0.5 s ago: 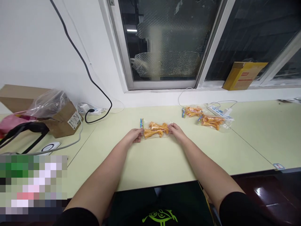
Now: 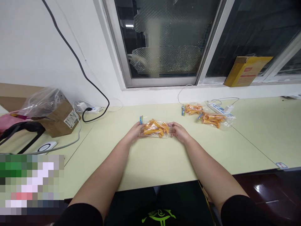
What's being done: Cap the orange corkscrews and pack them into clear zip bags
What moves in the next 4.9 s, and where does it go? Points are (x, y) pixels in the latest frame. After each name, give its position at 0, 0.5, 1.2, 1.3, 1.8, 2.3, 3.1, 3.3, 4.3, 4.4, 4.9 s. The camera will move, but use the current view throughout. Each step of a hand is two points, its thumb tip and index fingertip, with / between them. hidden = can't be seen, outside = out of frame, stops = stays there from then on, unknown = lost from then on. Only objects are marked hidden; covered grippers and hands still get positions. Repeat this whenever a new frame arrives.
clear plastic bag with colorful header: (156, 128) (152, 122) (133, 114) (128, 114) (117, 120) (91, 107) (155, 126) (157, 133) (156, 135) (155, 130) (157, 121)
bunch of orange corkscrews: (156, 129) (153, 124) (149, 127) stops
left hand: (147, 125)/(145, 125) (145, 114)/(141, 115) (126, 105)/(123, 106) (121, 105)/(118, 105) (108, 112)/(106, 112) (85, 109)/(83, 108) (143, 128)/(140, 118) (143, 128)/(142, 122) (145, 131)/(142, 120) (145, 131)/(139, 118) (147, 132)/(147, 126)
right hand: (171, 128)/(168, 126) (166, 130)/(166, 127) (166, 133)/(165, 130) (166, 133)/(165, 130) (167, 133)/(165, 130) (166, 133)/(165, 130) (175, 120)/(177, 121) (174, 122)/(178, 122) (175, 121)/(175, 120) (172, 125)/(174, 121) (173, 124)/(174, 123)

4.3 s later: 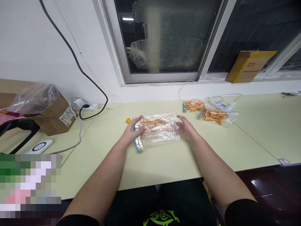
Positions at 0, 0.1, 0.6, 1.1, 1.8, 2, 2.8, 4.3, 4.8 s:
clear plastic bag with colorful header: (158, 132) (156, 127) (158, 117) (158, 117) (169, 115) (166, 112) (148, 106) (141, 108) (141, 108)
left hand: (146, 128)/(143, 117) (146, 129)/(140, 114) (148, 129)/(147, 123) (148, 130)/(145, 118) (147, 131)/(148, 124) (146, 131)/(147, 125) (145, 132)/(145, 127) (153, 134)/(153, 121) (151, 134)/(151, 123)
right hand: (177, 117)/(176, 117) (174, 122)/(175, 117) (174, 121)/(176, 120) (177, 119)/(177, 117) (176, 119)/(179, 120) (174, 120)/(176, 119) (159, 114)/(157, 115) (169, 123)/(168, 119) (191, 117)/(195, 110)

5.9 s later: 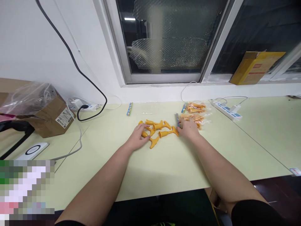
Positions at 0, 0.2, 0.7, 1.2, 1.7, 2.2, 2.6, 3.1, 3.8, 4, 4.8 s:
clear plastic bag with colorful header: (192, 121) (180, 122) (187, 117) (189, 116) (174, 120) (153, 127) (157, 129) (161, 128) (167, 121) (165, 120) (171, 105)
bunch of orange corkscrews: (192, 121) (181, 119) (187, 116) (189, 116) (173, 118) (152, 125) (155, 127) (160, 127) (165, 125) (162, 126) (158, 129)
left hand: (149, 136)/(150, 128) (149, 136)/(150, 129) (149, 136)/(150, 130) (148, 136)/(148, 128) (157, 134)/(151, 120) (153, 127)/(153, 120) (146, 126)/(151, 121) (148, 129)/(141, 121) (153, 135)/(149, 124) (157, 139)/(152, 124) (158, 140)/(148, 121)
right hand: (178, 127)/(179, 122) (176, 126)/(179, 119) (185, 121)/(191, 122) (188, 119)/(194, 118) (179, 120)/(184, 117) (170, 121)/(177, 117) (171, 120)/(171, 123) (174, 114)/(176, 118) (166, 105)/(171, 109) (164, 102)/(169, 106) (168, 80)/(175, 86)

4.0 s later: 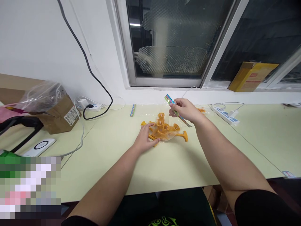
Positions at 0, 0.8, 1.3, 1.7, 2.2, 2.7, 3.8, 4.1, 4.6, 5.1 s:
clear plastic bag with colorful header: (168, 121) (175, 108) (194, 115) (202, 122) (185, 121) (161, 126) (161, 136) (163, 131) (162, 127) (162, 129)
bunch of orange corkscrews: (164, 127) (160, 130) (159, 134) (162, 140) (164, 141) (161, 142) stops
left hand: (159, 139)/(154, 125) (160, 140)/(151, 122) (159, 140)/(160, 133) (160, 149)/(162, 142) (165, 158)/(167, 137) (133, 119)/(139, 121) (146, 125)/(141, 120) (150, 130)/(149, 129) (149, 131)/(146, 123) (151, 134)/(147, 125)
right hand: (167, 105)/(172, 109) (173, 85)/(178, 90) (195, 95)/(198, 100) (213, 110)/(213, 114) (203, 112)/(199, 113) (178, 127)/(182, 123) (177, 129)/(175, 126) (178, 130)/(177, 121) (176, 132)/(174, 126) (174, 133)/(173, 128)

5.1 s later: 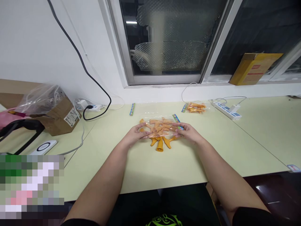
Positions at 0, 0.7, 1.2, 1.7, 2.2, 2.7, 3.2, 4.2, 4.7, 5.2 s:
clear plastic bag with colorful header: (161, 127) (161, 119) (149, 109) (147, 98) (143, 98) (146, 108) stops
clear plastic bag with colorful header: (196, 108) (196, 108) (196, 108) (196, 108) (196, 108) (196, 108) (196, 108) (195, 109) (186, 112) (161, 122)
bunch of orange corkscrews: (196, 108) (196, 108) (196, 108) (196, 108) (196, 108) (196, 108) (196, 108) (194, 108) (186, 112) (161, 121)
left hand: (151, 132)/(146, 123) (146, 127)/(143, 121) (137, 115)/(134, 109) (142, 97)/(140, 87) (130, 100)/(126, 93) (131, 110)/(132, 106) (134, 109)/(135, 107) (138, 110)/(139, 105) (140, 119)/(138, 113) (155, 129)/(155, 120)
right hand: (174, 131)/(173, 125) (173, 126)/(173, 118) (162, 111)/(161, 105) (154, 93)/(149, 90) (175, 103)/(177, 98) (182, 117)/(181, 115) (179, 119)/(178, 118) (188, 115)/(191, 112) (191, 114)/(192, 114) (171, 125)/(172, 122)

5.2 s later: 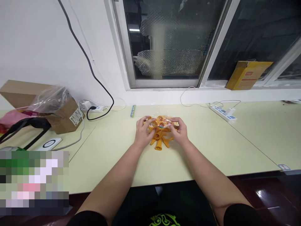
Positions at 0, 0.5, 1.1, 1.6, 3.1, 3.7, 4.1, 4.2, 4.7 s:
clear plastic bag with colorful header: (160, 122) (165, 126) (172, 120) (174, 120) (140, 172) (156, 178) (158, 183) (157, 184) (159, 186)
bunch of orange corkscrews: (160, 122) (165, 126) (170, 124) (172, 130) (172, 135) stops
left hand: (154, 129)/(155, 120) (155, 126)/(156, 127) (166, 115)/(163, 115) (167, 110)/(163, 110) (116, 145)/(117, 149) (125, 151)/(124, 142) (139, 164)/(135, 153) (140, 164)/(135, 149) (136, 154)/(130, 150)
right hand: (170, 125)/(170, 122) (177, 124)/(172, 123) (177, 116)/(175, 117) (177, 112)/(175, 112) (174, 156)/(173, 147) (177, 158)/(182, 148) (178, 160)/(177, 152) (179, 160)/(176, 153) (182, 155)/(181, 159)

